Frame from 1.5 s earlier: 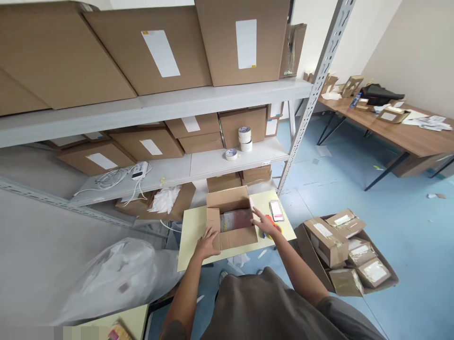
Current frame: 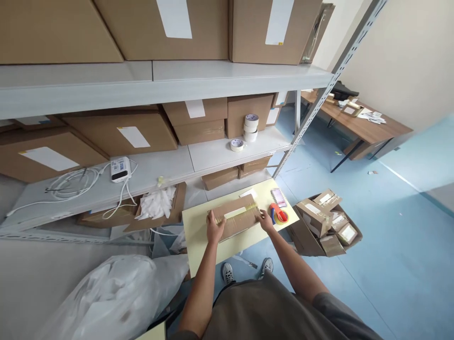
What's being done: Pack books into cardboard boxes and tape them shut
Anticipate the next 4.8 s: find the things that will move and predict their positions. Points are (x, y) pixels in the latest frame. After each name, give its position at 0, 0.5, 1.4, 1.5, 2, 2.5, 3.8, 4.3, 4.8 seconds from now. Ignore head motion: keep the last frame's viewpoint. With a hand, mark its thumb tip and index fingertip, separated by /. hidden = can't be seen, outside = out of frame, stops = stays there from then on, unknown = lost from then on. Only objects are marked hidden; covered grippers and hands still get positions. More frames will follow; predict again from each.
small brown cardboard box: (236, 216) (234, 217) (242, 214) (246, 215) (242, 215) (240, 217) hidden (245, 217) (254, 219)
orange and blue tape dispenser: (278, 213) (276, 209) (274, 210) (275, 208) (246, 212) (254, 214) (255, 211) (251, 210) hidden
left hand: (222, 218)/(211, 210) (223, 214)/(210, 207) (231, 212)/(219, 208) (232, 212)/(220, 208) (229, 212)/(222, 206) (244, 205)/(245, 207) unknown
right hand: (256, 215)/(259, 210) (274, 213)/(277, 204) (276, 216)/(276, 214) (276, 213)/(275, 211) (249, 214)/(248, 215) (254, 218)/(252, 217) (254, 213)/(259, 212) (251, 211)/(257, 209) unknown

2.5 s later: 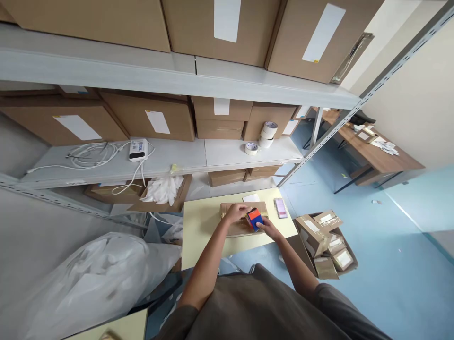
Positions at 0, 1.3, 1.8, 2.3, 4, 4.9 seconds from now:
small brown cardboard box: (243, 219) hidden (245, 220) (254, 224) (225, 222) (256, 217)
orange and blue tape dispenser: (255, 219) (257, 215) (252, 215) hidden hidden (291, 214)

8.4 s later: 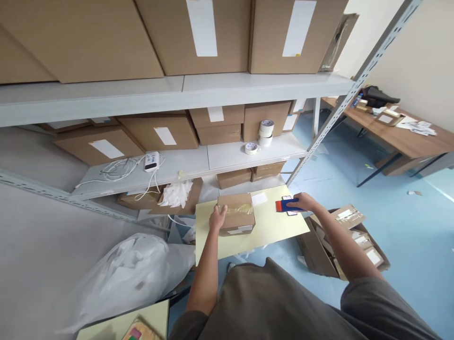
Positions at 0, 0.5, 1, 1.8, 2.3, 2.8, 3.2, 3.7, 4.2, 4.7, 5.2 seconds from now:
small brown cardboard box: (236, 213) (236, 214) (235, 214) (236, 204) stops
orange and blue tape dispenser: (287, 205) (264, 215) (275, 218) (276, 222) stops
strip of white shipping labels: (259, 198) (259, 198) (259, 198) (259, 198) (259, 198) (259, 196) (259, 199) (268, 197) (272, 198) (267, 198) (271, 196)
left hand: (226, 206)/(219, 206) (227, 206)/(220, 206) (226, 206)/(219, 206) (231, 225)/(222, 216) (238, 206)/(234, 197) (259, 198)/(253, 195) (258, 197)/(253, 195) (267, 192)/(265, 192) (270, 189)/(267, 190) (271, 183)/(268, 186) (249, 192)/(246, 194)
right hand: (288, 204)/(296, 206) (257, 214)/(259, 214) (269, 213)/(268, 216) (248, 213)/(249, 213) (258, 207)/(261, 203) (265, 200)/(264, 195) (264, 206)/(261, 199) (275, 190)/(273, 192) (285, 190)/(285, 194) (281, 189)/(280, 188) (259, 192)/(257, 194)

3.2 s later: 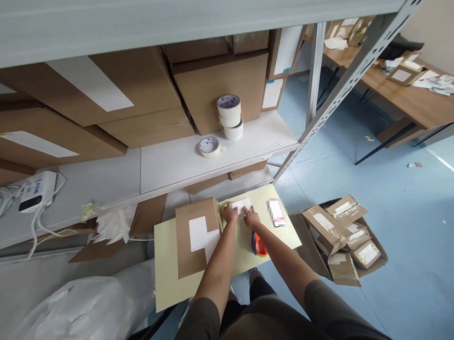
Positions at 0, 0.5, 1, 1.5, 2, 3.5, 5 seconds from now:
strip of white shipping labels: (240, 206) (250, 206) (255, 206) (249, 207) (254, 202) stops
single white shipping label: hidden hidden hidden hidden (195, 227) (206, 234) (193, 259)
left hand: (236, 208)/(231, 204) (245, 210)/(242, 208) (246, 208)/(243, 207) (244, 207)/(243, 205) (204, 236)/(206, 230) (220, 246)/(218, 237) (189, 262)/(197, 256)
right hand: (245, 218)/(241, 208) (254, 206)/(254, 205) (268, 207)/(269, 209) (259, 217)/(258, 212) (222, 233)/(221, 231) (232, 247)/(233, 248) (201, 266)/(212, 259)

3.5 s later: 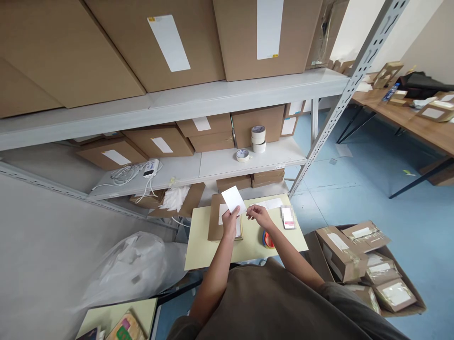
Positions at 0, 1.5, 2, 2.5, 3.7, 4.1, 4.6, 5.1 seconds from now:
single white shipping label: (233, 199) (225, 209) (172, 210) (139, 232) (211, 222) (215, 227) stops
white label backing paper: hidden (231, 200) (207, 206) (168, 197) hidden hidden hidden hidden
left hand: (241, 206)/(239, 206) (223, 209)/(226, 212) (166, 216)/(173, 219) (134, 235)/(143, 237) (204, 230)/(202, 231) (208, 234)/(207, 234) (209, 235)/(210, 235) (210, 235)/(211, 235)
right hand: (247, 211)/(248, 214) (230, 209)/(235, 212) (206, 207)/(212, 204) (163, 195)/(170, 198) (214, 228)/(217, 229) (220, 235)/(223, 232) stops

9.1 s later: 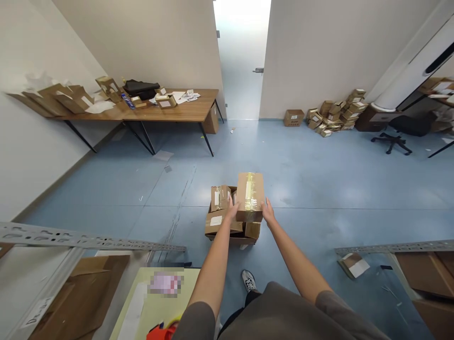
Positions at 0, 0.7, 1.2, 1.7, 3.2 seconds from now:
orange and blue tape dispenser: (163, 331) (163, 331) (163, 331) (163, 331) outside
left hand: (241, 201)/(234, 194) (213, 212)/(207, 205) outside/(106, 336) outside outside
right hand: (261, 201)/(265, 197) (236, 201)/(238, 193) (137, 313)/(142, 286) outside outside

